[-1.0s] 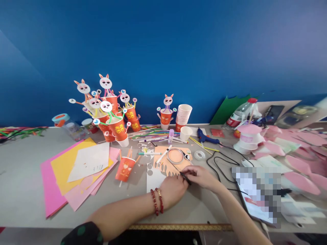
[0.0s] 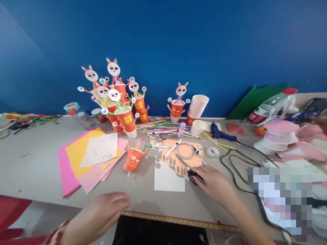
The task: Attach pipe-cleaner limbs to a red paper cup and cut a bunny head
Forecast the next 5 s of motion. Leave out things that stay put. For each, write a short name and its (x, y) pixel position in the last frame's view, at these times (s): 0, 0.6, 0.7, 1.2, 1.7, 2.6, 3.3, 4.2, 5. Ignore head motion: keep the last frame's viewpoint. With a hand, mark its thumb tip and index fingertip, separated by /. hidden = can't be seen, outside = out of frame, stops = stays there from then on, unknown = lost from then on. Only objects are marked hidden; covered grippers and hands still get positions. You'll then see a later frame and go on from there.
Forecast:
white paper sheet with cut-outs: (169, 179) (168, 182) (167, 182) (167, 185) (166, 185) (170, 190) (171, 186) (169, 192) (169, 192)
white paper cup: (197, 128) (197, 128) (197, 128) (197, 128) (197, 128) (197, 128) (192, 143) (163, 170) (166, 178)
left hand: (119, 208)/(132, 205) (160, 220)/(166, 182) (152, 225)/(159, 185) (165, 210)/(170, 179) (155, 208)/(158, 177) (152, 213)/(164, 204) (154, 211)/(164, 193) (163, 179)/(161, 159) (161, 184)/(165, 163)
right hand: (195, 176)/(190, 172) (179, 194)/(173, 178) (178, 195)/(173, 178) (180, 198)/(173, 180) (180, 201)/(174, 179) (197, 152)/(196, 140) (198, 146)/(198, 147) (182, 184)/(180, 183) (178, 185)/(175, 185)

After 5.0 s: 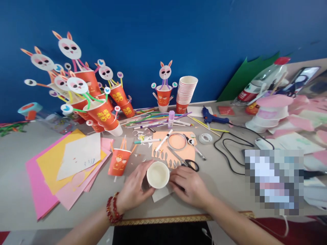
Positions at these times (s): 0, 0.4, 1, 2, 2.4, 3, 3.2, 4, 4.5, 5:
white marker with black tip: (199, 152) (199, 152) (199, 152) (199, 152) (199, 152) (199, 152) (199, 152) (199, 152) (199, 152) (191, 144)
left hand: (153, 183)/(154, 161) (148, 182)/(150, 161) (148, 180)/(150, 161) (156, 183)/(157, 159) (157, 184)/(156, 159) (158, 185)/(156, 159) (158, 186)/(156, 160) (154, 189)/(157, 164) (155, 182)/(164, 166) (155, 181)/(161, 166)
right hand: (172, 182)/(168, 183) (173, 180)/(171, 183) (173, 182)/(175, 186) (176, 179)/(169, 166) (161, 185)/(159, 160) (163, 180)/(159, 158) (162, 181)/(158, 158) (163, 183)/(157, 158) (161, 186)/(162, 154) (198, 153)/(194, 140)

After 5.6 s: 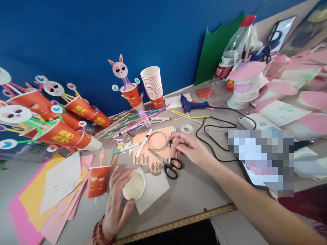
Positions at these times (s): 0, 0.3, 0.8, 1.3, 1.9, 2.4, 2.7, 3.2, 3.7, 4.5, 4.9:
white marker with black tip: (170, 150) (170, 148) (167, 155) (183, 130) (174, 134) (172, 131) (159, 151) (145, 146) (131, 155) (155, 167) (161, 187)
right hand: (176, 146)/(170, 140) (181, 140)/(176, 137) (171, 149)/(166, 150) (179, 134)/(178, 133) (169, 133)/(172, 133) (166, 134)/(172, 133) (148, 155)/(154, 154) (139, 154)/(141, 157) (130, 159)/(134, 161) (150, 172)/(150, 173) (153, 190)/(151, 190)

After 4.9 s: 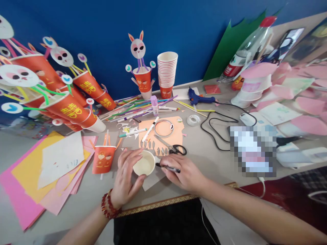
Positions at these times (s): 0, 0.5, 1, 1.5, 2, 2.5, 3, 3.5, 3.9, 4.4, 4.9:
white marker with black tip: (169, 167) (160, 188) (158, 196) (169, 163) (171, 141) (144, 131) (135, 136) (134, 138) (137, 136) (153, 136) (160, 200)
left hand: (143, 172)/(143, 156) (144, 173)/(143, 157) (144, 174)/(143, 157) (143, 173)/(142, 157) (144, 174)/(143, 156) (144, 177)/(142, 160) (144, 178)/(137, 153) (144, 178)/(137, 154) (144, 178)/(137, 154) (144, 179)/(138, 155) (144, 179)/(145, 160)
right hand: (163, 168)/(161, 169) (155, 186)/(152, 186) (149, 187)/(148, 184) (163, 164)/(160, 164) (166, 142)/(166, 146) (139, 130)/(145, 132) (131, 144)/(136, 146) (132, 146)/(135, 148) (133, 144)/(138, 148) (147, 141)/(151, 144) (158, 194)/(144, 199)

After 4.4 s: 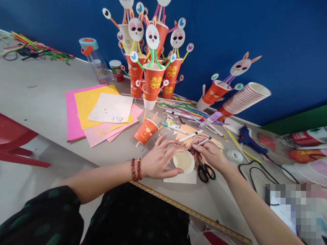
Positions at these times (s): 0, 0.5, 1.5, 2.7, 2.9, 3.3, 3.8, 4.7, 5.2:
white paper cup: (183, 161) (183, 162) (180, 160) (180, 159) (180, 160) (180, 161) (181, 157) (232, 133) (234, 133)
white marker with black tip: (201, 144) (199, 207) (170, 191) (172, 191) (176, 192) (251, 213) (272, 167) (323, 189) (314, 190)
left hand: (184, 174)/(188, 151) (184, 174)/(188, 159) (183, 170)/(191, 156) (183, 169)/(191, 156) (183, 169)/(191, 156) (182, 169)/(190, 156) (183, 165)/(192, 149) (243, 139)/(244, 128) (243, 141)/(245, 130)
right hand: (193, 144)/(191, 149) (189, 195)/(181, 190) (164, 176)/(162, 178) (166, 174)/(164, 174) (165, 181)/(165, 180) (207, 192)/(202, 187) (217, 159)/(222, 151) (235, 165)/(232, 157) (229, 165)/(225, 157)

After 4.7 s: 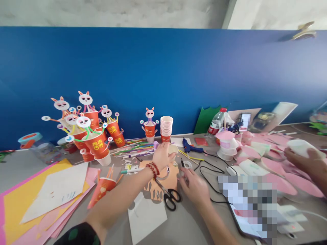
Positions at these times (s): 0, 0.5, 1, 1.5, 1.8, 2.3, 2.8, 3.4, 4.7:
black-handled scissors: (168, 194) (168, 194) (168, 194) (168, 194) (168, 194) (168, 194) (167, 194) (168, 189) (145, 186)
white paper sheet with cut-outs: (147, 216) (147, 216) (147, 216) (147, 216) (147, 216) (147, 216) (147, 216) (147, 216) (140, 214)
white paper cup: (173, 150) (173, 150) (171, 149) (171, 149) (170, 152) (163, 151) stops
white marker with black tip: (184, 170) (178, 174) (168, 172) (161, 174) stops
left hand: (176, 152)/(172, 145) (176, 154)/(174, 146) (138, 182)/(143, 178) (135, 201)/(140, 197) (133, 202)/(139, 198) (127, 199)/(137, 190) (142, 244)/(142, 194) (139, 238)/(144, 193) (132, 212)/(139, 185)
right hand: (183, 176)/(180, 170) (178, 179)/(175, 173) (175, 180)/(170, 173) (174, 165)/(174, 154) (171, 154)/(170, 154) (166, 156)/(165, 149) (173, 199)/(175, 199) (172, 194)/(173, 199) (140, 194)/(143, 182)

